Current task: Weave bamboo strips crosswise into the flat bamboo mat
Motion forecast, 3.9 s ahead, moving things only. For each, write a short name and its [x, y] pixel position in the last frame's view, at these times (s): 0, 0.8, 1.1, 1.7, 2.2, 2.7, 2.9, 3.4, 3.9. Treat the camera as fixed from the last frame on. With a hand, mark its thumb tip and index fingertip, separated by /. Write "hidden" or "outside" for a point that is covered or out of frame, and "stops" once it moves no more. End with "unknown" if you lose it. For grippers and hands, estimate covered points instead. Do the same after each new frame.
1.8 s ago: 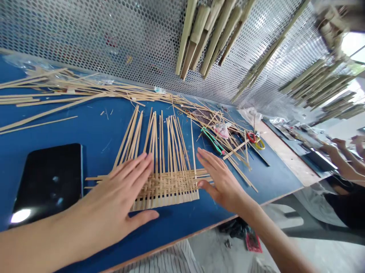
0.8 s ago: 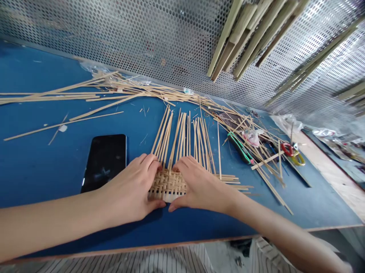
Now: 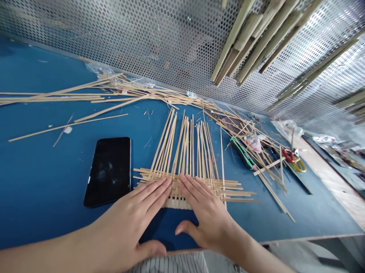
thin flat bamboo strip: hidden hidden hidden [279, 146] [185, 183] [186, 183] [184, 184] [184, 190] [198, 168]
left hand: [167, 244]/[177, 188] [157, 234]/[176, 205] [149, 235]/[167, 211] [151, 216]/[166, 197] [197, 201]/[190, 210] [193, 216]/[184, 221] [192, 193]/[188, 199] [187, 202]/[183, 202] [178, 201]/[174, 205]
right hand: [174, 223]/[177, 183] [246, 148]/[249, 151] [249, 151]/[249, 153] [277, 134]/[275, 136] [184, 170]/[188, 173] [188, 167]/[188, 172] [186, 170]/[187, 170] [185, 184]/[187, 180] [214, 147]/[214, 150]

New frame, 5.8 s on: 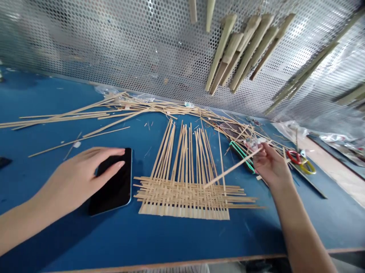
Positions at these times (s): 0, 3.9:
left hand: [125, 165]/[124, 154] [97, 193]/[104, 186]

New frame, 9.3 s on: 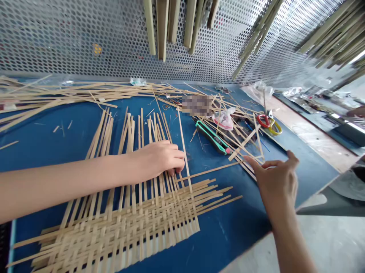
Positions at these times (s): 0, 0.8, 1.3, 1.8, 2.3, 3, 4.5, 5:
thin flat bamboo strip: [231, 165] [221, 169] [217, 168] [213, 168] [214, 167] [210, 166] [203, 165] [203, 165]
left hand: [177, 165]/[176, 173] [177, 167]/[174, 173] [177, 162]/[175, 168] [160, 160]/[174, 172] [159, 160]/[174, 172] [162, 159]/[174, 170] [168, 163]/[164, 168] [168, 162]/[163, 166]
right hand: [245, 155]/[274, 147] [192, 177]/[193, 178] [190, 174]/[193, 174] [185, 174]/[189, 172] [189, 171]/[192, 172] [189, 169]/[192, 168] [185, 168]/[190, 168] [189, 169]/[192, 170]

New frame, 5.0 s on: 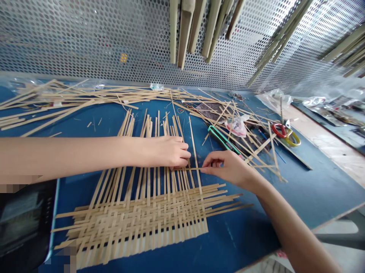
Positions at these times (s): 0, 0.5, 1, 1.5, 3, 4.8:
thin flat bamboo strip: [214, 168] [213, 167] [213, 166] [210, 166] [206, 164] [199, 165]
left hand: [181, 161]/[176, 164] [175, 157]/[176, 167] [171, 151]/[175, 164] [171, 152]/[173, 166] [162, 152]/[166, 165] unknown

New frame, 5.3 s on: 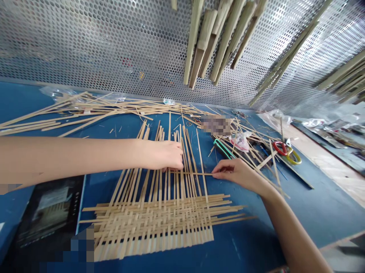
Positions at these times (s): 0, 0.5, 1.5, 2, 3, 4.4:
thin flat bamboo strip: [206, 174] [206, 175] [204, 174] [200, 175] stops
left hand: [176, 168]/[171, 171] [175, 165]/[171, 172] [163, 162]/[163, 168] [171, 172]/[169, 168] [160, 161]/[156, 168] [161, 161]/[156, 166]
right hand: [213, 176]/[213, 176] [209, 176]/[209, 176] [208, 174]/[207, 175] stops

